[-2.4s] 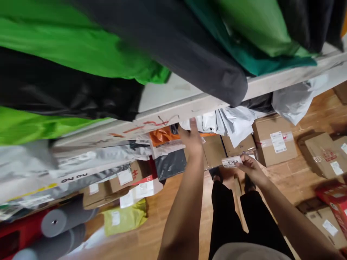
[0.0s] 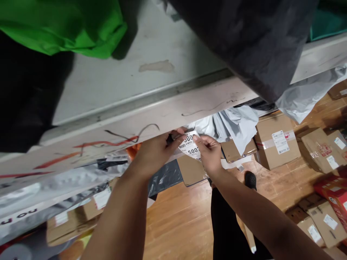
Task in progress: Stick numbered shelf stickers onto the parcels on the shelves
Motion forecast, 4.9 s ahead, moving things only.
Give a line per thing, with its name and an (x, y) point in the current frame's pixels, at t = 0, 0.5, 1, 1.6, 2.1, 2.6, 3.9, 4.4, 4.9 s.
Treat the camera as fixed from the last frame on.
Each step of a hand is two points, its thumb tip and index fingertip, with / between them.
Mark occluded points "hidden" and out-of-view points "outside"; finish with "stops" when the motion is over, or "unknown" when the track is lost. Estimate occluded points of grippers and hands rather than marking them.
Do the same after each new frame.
strip of numbered stickers: (191, 147) (189, 147) (201, 147) (187, 151) (187, 150) (190, 153) (235, 144) (225, 150) (226, 151)
sticker 5006: (189, 139) (186, 136) (201, 134) (184, 140) (185, 137) (188, 136) hidden hidden (184, 139)
right hand: (193, 137)/(193, 143) (192, 133)/(194, 143) (207, 133)/(205, 142) (189, 138)/(195, 150) (187, 143)/(192, 152) (189, 156)/(196, 161) (238, 142)/(234, 143) (224, 128)/(226, 119) (227, 137)/(226, 132)

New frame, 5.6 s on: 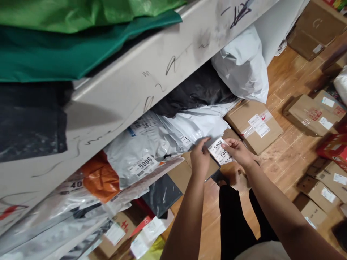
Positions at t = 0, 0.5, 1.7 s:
strip of numbered stickers: (221, 152) (216, 152) (211, 142)
left hand: (206, 145)/(208, 138) (205, 141)/(206, 139) (194, 135)/(196, 132)
right hand: (221, 145)/(221, 146) (209, 143)/(215, 147) (198, 130)/(203, 134)

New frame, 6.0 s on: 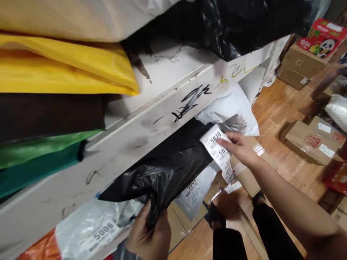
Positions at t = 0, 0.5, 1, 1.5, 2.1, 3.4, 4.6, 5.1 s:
strip of numbered stickers: (220, 152) (205, 197) (192, 192) (201, 205) (158, 201) (235, 191) (222, 150) (216, 143)
black plastic mailer bag: (163, 172) (170, 167) (171, 164) (173, 160) (172, 159) (165, 173) stops
sticker 5010: (214, 139) (199, 189) hidden hidden (139, 191) (162, 178) stops
sticker 5011: hidden hidden hidden hidden hidden (238, 183) (226, 130) (220, 125)
left hand: (161, 203)/(152, 200) (158, 200)/(147, 192) unknown
right hand: (216, 147)/(218, 152) (200, 183)/(205, 184) (179, 166)/(182, 163) (195, 199)/(195, 190) (155, 178)/(170, 192) (240, 185)/(234, 188) (223, 134)/(216, 138) (223, 129)/(223, 143)

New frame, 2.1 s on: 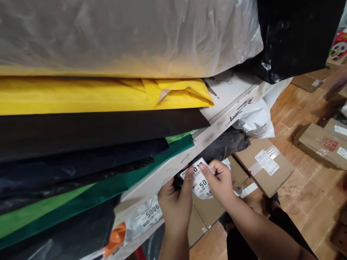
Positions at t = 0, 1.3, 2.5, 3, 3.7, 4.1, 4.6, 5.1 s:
strip of numbered stickers: (202, 183) (256, 184) (248, 146) (241, 141) (264, 170) (317, 208) hidden hidden
black plastic mailer bag: (214, 150) (211, 161) stops
puffy white mailer bag: (256, 119) (256, 119) (256, 119) (256, 119) (253, 118) (261, 125) stops
sticker 5010: (195, 172) (213, 165) stops
sticker 5011: hidden (260, 176) (253, 129) (247, 125) (246, 123) (256, 124) (256, 124) hidden
sticker 5028: hidden hidden hidden hidden (261, 159) (313, 195) hidden hidden
right hand: (200, 166)/(208, 178) (261, 178)/(255, 182) (249, 132)/(242, 136) (248, 128)/(247, 140) (268, 157)/(273, 175) (325, 198)/(327, 215) unknown

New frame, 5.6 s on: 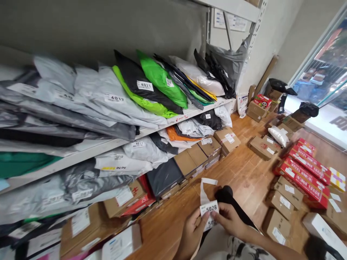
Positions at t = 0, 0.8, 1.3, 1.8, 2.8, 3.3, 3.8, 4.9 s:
strip of numbered stickers: (209, 214) (200, 222) (215, 208) (240, 226) outside hidden hidden hidden
sticker 5028: (209, 209) (199, 217) (216, 207) (241, 221) outside hidden hidden hidden
left hand: (209, 212)/(212, 209) (198, 222)/(203, 216) (215, 204)/(215, 213) (241, 220)/(241, 225) unknown
right hand: (212, 213)/(211, 218) (200, 224)/(202, 227) (214, 213)/(214, 213) (242, 223)/(238, 223) outside unknown

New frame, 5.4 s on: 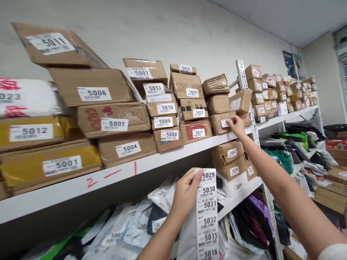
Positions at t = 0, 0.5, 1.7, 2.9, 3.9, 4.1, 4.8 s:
strip of numbered stickers: (207, 213) (249, 175) (238, 155) (234, 157) (238, 158) (240, 160) (256, 170)
sticker 5029: (207, 175) (233, 144) (215, 114) (218, 105) stops
sticker 5030: (207, 190) (249, 150) (230, 118) (227, 116) (214, 84) (216, 84) (230, 85)
left hand: (205, 169)/(204, 183) (237, 138)/(235, 149) (229, 116)/(222, 122) (228, 118)/(221, 120) (233, 133)/(226, 143) (233, 134)/(225, 145) (245, 137)/(242, 143)
right hand: (227, 120)/(230, 120) (238, 137)/(233, 139) (219, 109)/(220, 110) (221, 119)/(222, 116) (215, 80)/(215, 77) (215, 84)/(214, 78) (244, 137)/(242, 138)

